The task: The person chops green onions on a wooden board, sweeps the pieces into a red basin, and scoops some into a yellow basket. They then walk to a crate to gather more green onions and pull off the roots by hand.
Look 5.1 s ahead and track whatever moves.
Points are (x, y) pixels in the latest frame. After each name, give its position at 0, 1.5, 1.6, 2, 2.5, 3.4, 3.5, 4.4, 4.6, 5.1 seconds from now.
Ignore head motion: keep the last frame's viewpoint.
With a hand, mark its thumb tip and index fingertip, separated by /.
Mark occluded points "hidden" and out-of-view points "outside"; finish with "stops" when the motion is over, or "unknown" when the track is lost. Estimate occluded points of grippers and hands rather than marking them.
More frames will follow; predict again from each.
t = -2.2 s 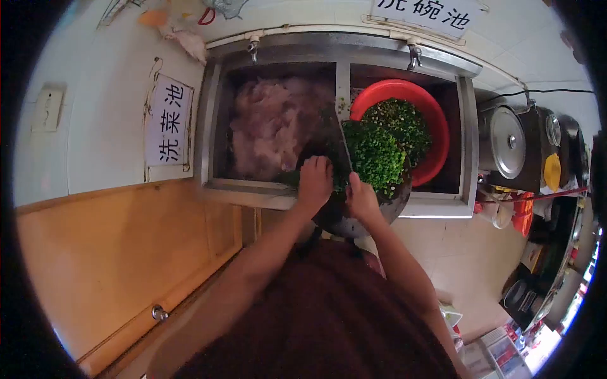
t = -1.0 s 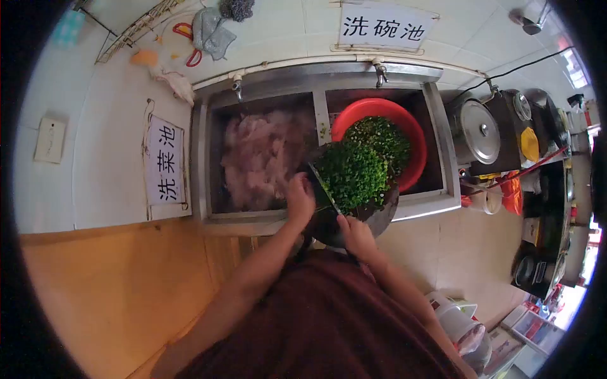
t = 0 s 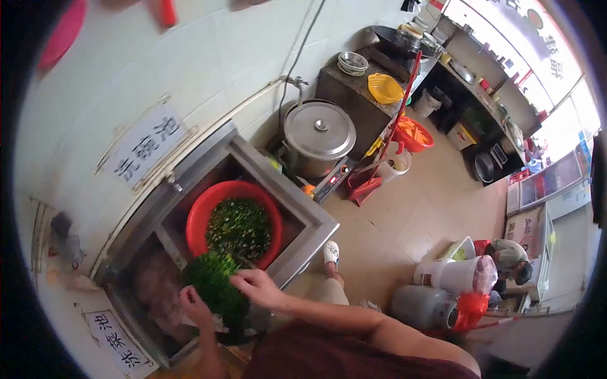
yellow plastic basket: (384, 88) (372, 90) (335, 118) (222, 236) (219, 235) (222, 242) (224, 242) (226, 240) (217, 237) (228, 235)
pile of chopped green onions: (216, 280) (216, 280) (216, 280) (216, 275) (218, 257) (212, 277) (215, 276) (218, 265) (219, 250) (234, 236)
left hand: (191, 289)/(189, 288) (210, 285)/(191, 290) (210, 282)/(191, 289) (213, 270)/(192, 280) (218, 249)/(195, 253) (223, 285)/(204, 294) (224, 284)/(207, 298) (220, 265)/(201, 272) (236, 236)/(214, 240) (222, 287)/(202, 296)
right hand: (229, 288)/(235, 290) (387, 106)/(391, 102) (368, 129)/(365, 125) (237, 220)/(243, 219) (234, 221)/(235, 219) (237, 225)/(241, 225) (239, 225)/(241, 226) (242, 222)/(244, 223) (241, 223)/(242, 223) (247, 217)/(250, 220)

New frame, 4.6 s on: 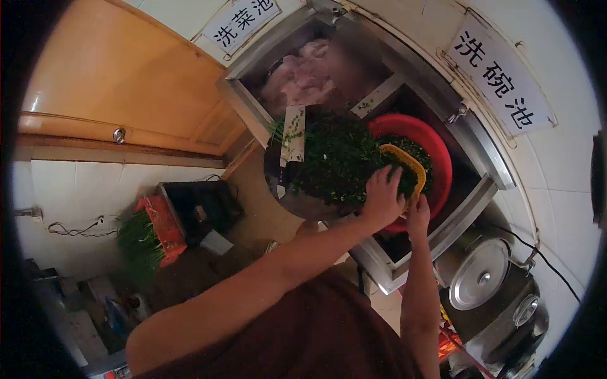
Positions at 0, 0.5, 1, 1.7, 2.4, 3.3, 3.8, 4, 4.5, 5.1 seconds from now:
yellow plastic basket: (402, 173) (402, 185) (399, 192) (430, 207) (482, 297) (492, 339) stops
pile of chopped green onions: (387, 175) (399, 187) (400, 193) (429, 207) (484, 295) (493, 339) stops
left hand: (401, 195)/(398, 168) (339, 168)/(328, 143) (390, 200)/(389, 178) (355, 176)/(364, 170) (400, 171)/(410, 165) (477, 197)/(478, 187) (441, 187)/(445, 178) (416, 164)/(416, 172) (322, 137)/(331, 119) (279, 146)/(281, 102)
right hand: (412, 196)/(411, 196) (417, 202)/(413, 204) (410, 209)/(409, 207) (435, 235)/(434, 231) (460, 315)/(463, 306) (476, 346)/(474, 339) (462, 268)/(454, 274) (406, 196)/(416, 194) (335, 181)/(347, 178) (291, 176)/(303, 158)

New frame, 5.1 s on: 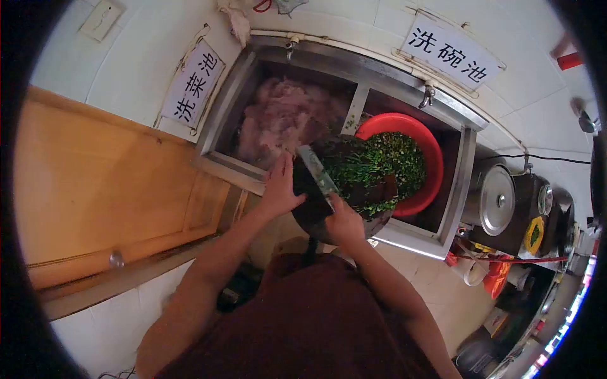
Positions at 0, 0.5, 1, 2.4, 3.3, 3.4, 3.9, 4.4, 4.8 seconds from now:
steel cleaver with black handle: (318, 174) (343, 199) (342, 198) (363, 189) (414, 166) (405, 171) (425, 181) (455, 203) (406, 227)
small bundle of green onion tips: (289, 180) (308, 183) (303, 182) (304, 184) (353, 186) (355, 188) (349, 190) stops
left hand: (303, 196)/(287, 154) (313, 190)/(314, 163) (307, 188)/(308, 169) (310, 190)/(310, 172) (356, 199)/(358, 175) (356, 203)/(356, 173) (445, 190)/(439, 153) (417, 151)/(418, 127) (414, 168)/(416, 164)
right hand: (332, 215)/(334, 195) (352, 239)/(355, 231) (353, 233)/(353, 230) (378, 224)/(377, 225) (428, 198)/(426, 191) (412, 196)/(413, 194) (431, 209)/(439, 205) (459, 240)/(465, 237) (421, 256)/(428, 251)

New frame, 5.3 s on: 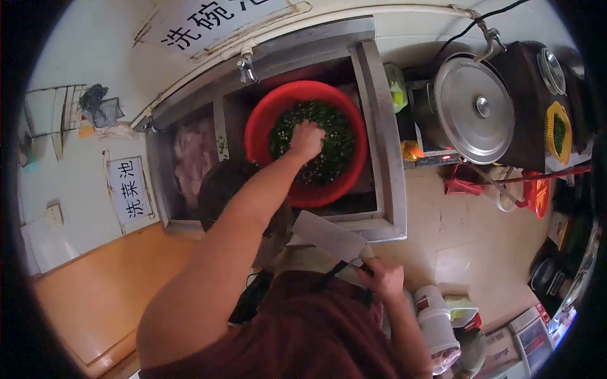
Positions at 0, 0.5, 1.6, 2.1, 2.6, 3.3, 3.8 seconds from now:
steel cleaver with black handle: (331, 237) (336, 227) (343, 230) (355, 231) (326, 213) (268, 207) (259, 200)
small bundle of green onion tips: (235, 217) (235, 217) (235, 217) (235, 217) (238, 211) (249, 212) (228, 217)
left hand: (320, 140)/(320, 138) (307, 143)/(309, 141) (302, 135)/(299, 133) (318, 159)/(316, 158) (225, 215)/(221, 212) (245, 228)/(236, 201) (204, 213)/(204, 210)
right hand: (359, 271)/(366, 261) (360, 262)/(369, 253) (365, 266)/(373, 258) (374, 269)/(382, 262) (354, 253)/(362, 243) (287, 250)/(298, 243) (286, 242)/(295, 235)

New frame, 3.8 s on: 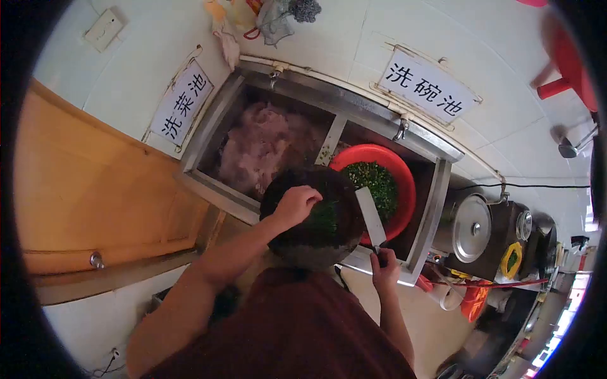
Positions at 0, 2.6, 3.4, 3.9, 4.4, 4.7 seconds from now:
steel cleaver with black handle: (371, 217) (299, 248) stops
small bundle of green onion tips: (321, 214) (301, 233) stops
bunch of whole green onions: hidden (155, 344) (155, 344) (155, 335) (161, 328) (163, 324)
left hand: (315, 199)/(317, 197) (182, 357)/(174, 351) (167, 339)/(158, 334) (163, 329)/(154, 322) (170, 331)/(160, 321) (169, 326)/(162, 318)
right hand: (372, 255)/(380, 253) (276, 177)/(277, 169) (250, 304)/(247, 294) (273, 322)/(272, 314) (281, 333)/(282, 325) (284, 335)/(285, 327)

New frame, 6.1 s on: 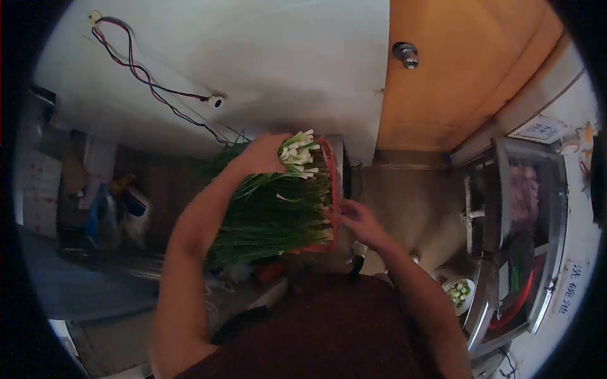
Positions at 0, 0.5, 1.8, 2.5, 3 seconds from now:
bunch of whole green onions: (277, 156) (272, 159) (174, 164) (211, 170) (195, 163)
left hand: (284, 169)/(292, 140) (277, 185)/(284, 135) (183, 174)/(151, 132) (202, 173)/(191, 153) (241, 146)/(233, 125)
right hand: (338, 218)/(338, 205) (271, 165)/(284, 142) (197, 178)/(200, 140) (186, 197)/(189, 148) (185, 202)/(206, 116)

